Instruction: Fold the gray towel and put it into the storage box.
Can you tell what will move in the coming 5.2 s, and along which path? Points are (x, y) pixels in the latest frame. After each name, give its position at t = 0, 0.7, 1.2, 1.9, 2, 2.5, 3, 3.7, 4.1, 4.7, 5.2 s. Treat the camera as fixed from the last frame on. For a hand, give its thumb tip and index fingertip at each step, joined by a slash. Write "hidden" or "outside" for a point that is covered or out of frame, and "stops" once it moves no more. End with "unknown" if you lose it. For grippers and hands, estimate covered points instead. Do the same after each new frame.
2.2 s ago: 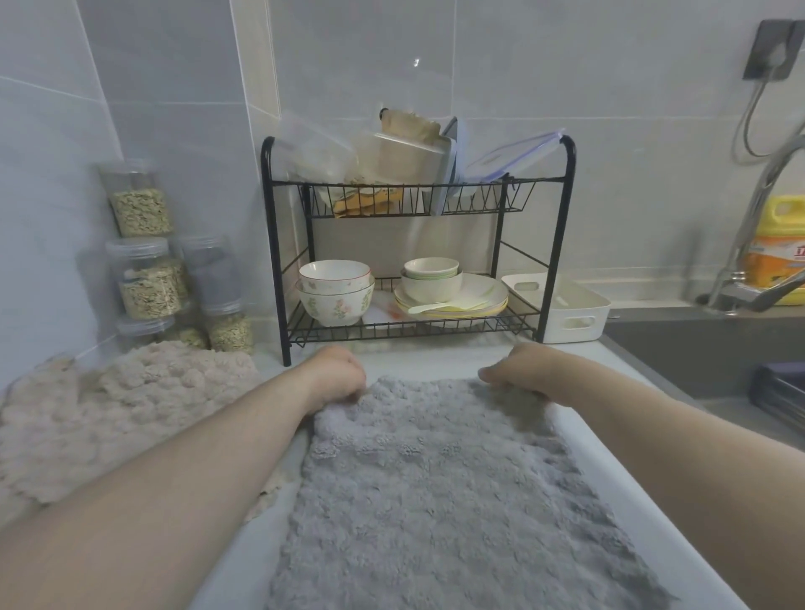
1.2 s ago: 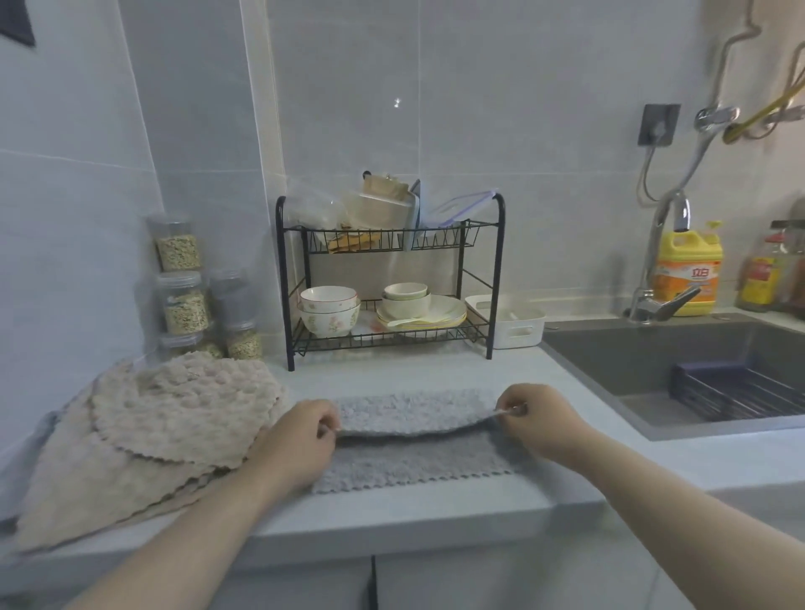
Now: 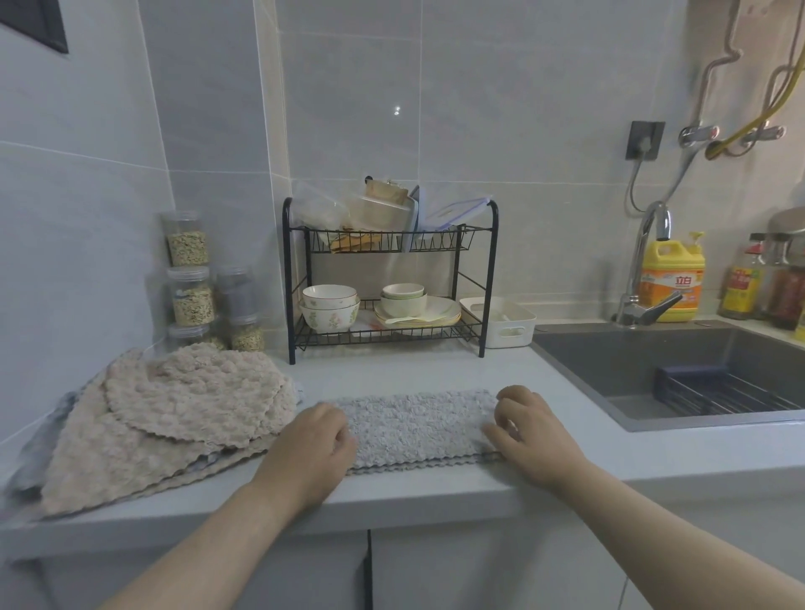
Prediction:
gray textured towel: (409, 428) (424, 417) (428, 417) (428, 415) (422, 414) (383, 423) (386, 428) (391, 412) (381, 417) (392, 422) (409, 387)
left hand: (348, 430)/(342, 444) (411, 415)/(401, 378) (407, 405)/(389, 371) (370, 409)/(363, 388) (356, 403)/(365, 397) (310, 419)/(307, 430) (330, 413)/(326, 424) (364, 400)/(342, 410) (342, 402)/(330, 402) (391, 380)/(373, 348) (387, 369)/(392, 369)
right hand: (487, 422)/(493, 433) (487, 408)/(488, 402) (489, 421)/(498, 420) (511, 398)/(515, 392) (509, 381)/(516, 358) (375, 377)/(376, 360) (356, 392)/(361, 373) (422, 390)/(423, 386) (413, 397)/(422, 409) (423, 412)/(414, 406) (432, 397)/(430, 397)

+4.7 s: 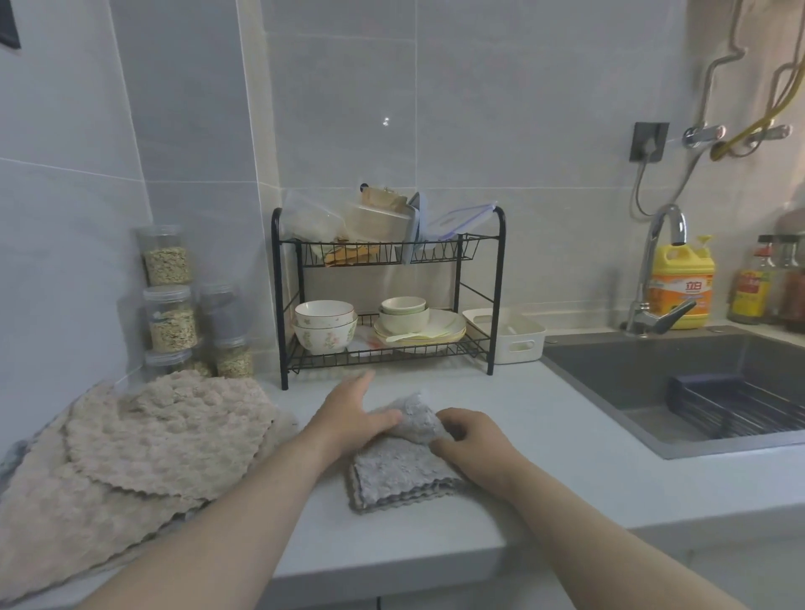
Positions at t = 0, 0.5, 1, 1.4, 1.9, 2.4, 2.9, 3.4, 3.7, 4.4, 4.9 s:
gray textured towel: (400, 459) (417, 417) (425, 409) (427, 412) (425, 419) (425, 422) (425, 415) (425, 418) (426, 414) (521, 299) outside
left hand: (397, 411)/(375, 373) (393, 397)/(398, 396) (392, 418)/(400, 403) (392, 423)/(402, 397) (398, 425)/(390, 388) (397, 433)/(394, 405) (393, 425)/(384, 401) (390, 430)/(391, 405) (394, 425)/(393, 402) (492, 308)/(488, 300) outside
right hand: (435, 446)/(426, 440) (444, 429)/(442, 428) (464, 421)/(452, 400) (466, 429)/(447, 403) (459, 422)/(457, 386) (464, 433)/(458, 408) (464, 419)/(464, 399) (465, 423)/(465, 403) (465, 421)/(463, 402) (575, 302)/(561, 286) outside

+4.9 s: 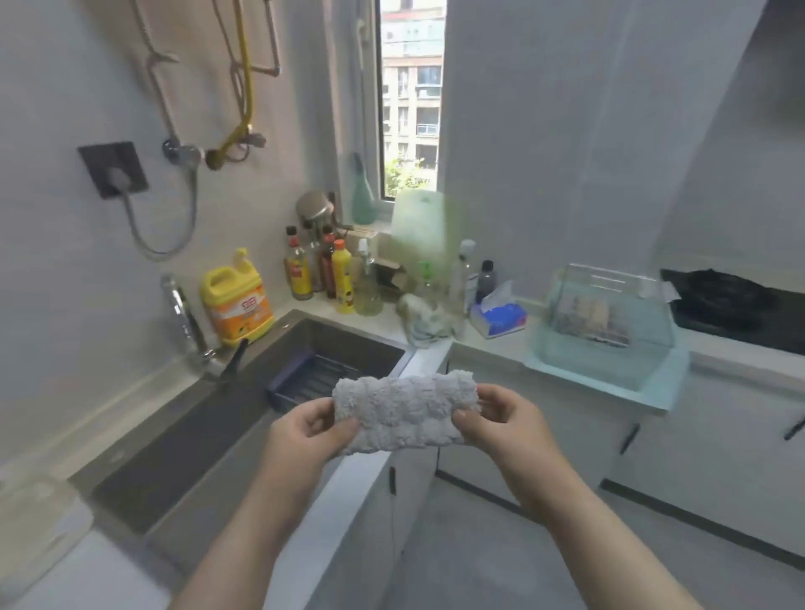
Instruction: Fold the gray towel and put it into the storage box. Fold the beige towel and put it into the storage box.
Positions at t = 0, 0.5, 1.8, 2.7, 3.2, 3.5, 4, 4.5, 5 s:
gray textured towel: (405, 411) (650, 339) (567, 323) (557, 335) stops
left hand: (360, 427)/(360, 404) (611, 352)/(600, 335) (565, 297)/(560, 295) (559, 283)/(563, 285) (555, 289)/(560, 290) (555, 284)/(560, 291) (552, 260)/(557, 266) (577, 241)/(580, 237) (641, 278)/(637, 268)
right hand: (455, 419)/(451, 396) (690, 346)/(687, 330) (567, 336)/(558, 336) (559, 330)/(549, 337) (558, 336)/(549, 331) (563, 330)/(562, 333) (585, 293)/(582, 295) (628, 241)/(622, 233) (675, 265)/(666, 247)

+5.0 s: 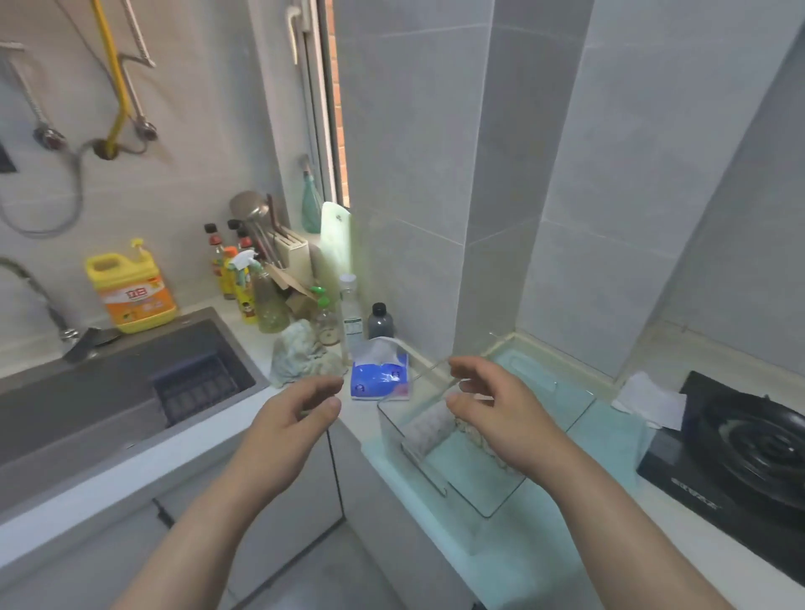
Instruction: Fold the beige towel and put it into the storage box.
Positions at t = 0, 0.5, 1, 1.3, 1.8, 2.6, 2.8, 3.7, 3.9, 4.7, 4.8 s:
left hand: (350, 395)/(355, 377) outside unknown
right hand: (450, 393)/(448, 360) (68, 509)/(50, 443) outside outside outside outside outside outside outside outside outside

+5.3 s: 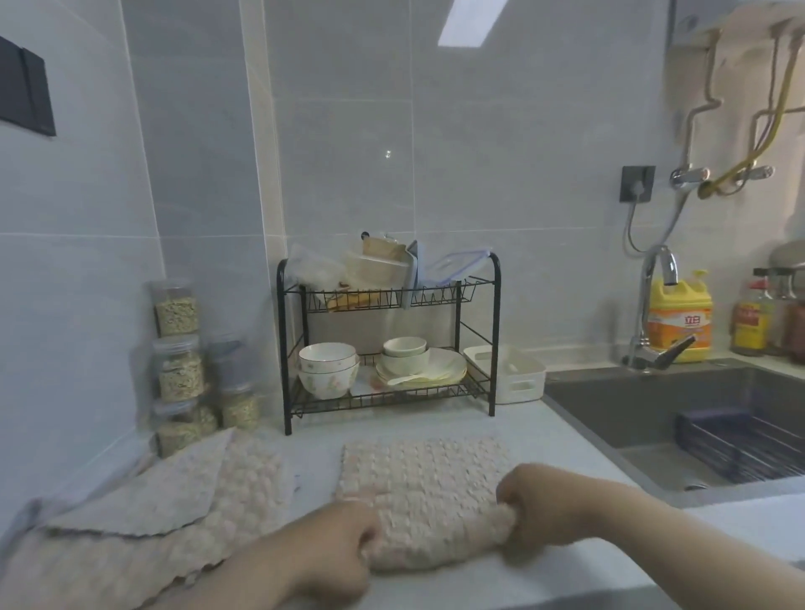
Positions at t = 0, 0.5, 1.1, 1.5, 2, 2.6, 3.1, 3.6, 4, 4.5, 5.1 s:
beige textured towel: (425, 503) (428, 506) (426, 506) (428, 496) (431, 517) (436, 521) (422, 523) (458, 516) (470, 509) (463, 506) (428, 514)
left hand: (366, 553)/(362, 552) (411, 539)/(386, 468) (347, 436)/(347, 441) (341, 428)/(346, 438) (340, 544)/(342, 544) (346, 496)/(360, 490) (393, 542)/(370, 474) (462, 547)/(432, 475) (443, 495)/(430, 454) (379, 503)/(374, 466) (339, 508)/(350, 518)
right hand: (512, 541)/(521, 526) (463, 503)/(465, 461) (473, 425)/(471, 424) (503, 422)/(495, 422) (546, 531)/(520, 515) (522, 485)/(518, 490) (472, 501)/(477, 470) (511, 472)/(514, 432) (538, 464)/(542, 449) (557, 467)/(544, 424) (416, 458)/(412, 424)

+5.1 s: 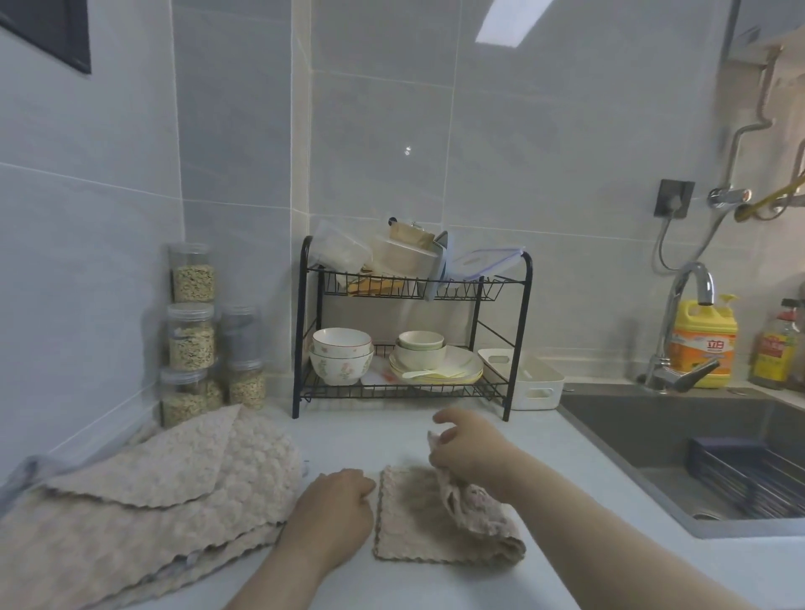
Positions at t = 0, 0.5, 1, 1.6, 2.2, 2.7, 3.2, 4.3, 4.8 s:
beige textured towel: (443, 516) (422, 527) (431, 510) (429, 506) (441, 509) (438, 516) (443, 513) (470, 486) (467, 476)
left hand: (350, 500)/(359, 511) (359, 497)/(362, 514) (365, 478)/(384, 479) (411, 511)/(411, 473) (412, 513)/(414, 474) (417, 522)/(414, 474) (422, 530)/(411, 469) (443, 483)/(446, 474) (436, 475)/(441, 464)
right hand: (437, 456)/(433, 420) (395, 452)/(395, 436) (450, 441)/(436, 427) (472, 526)/(464, 491) (475, 464)/(457, 460) (447, 470)/(442, 446) (468, 480)/(490, 507) (493, 483)/(491, 461) (499, 489)/(485, 462)

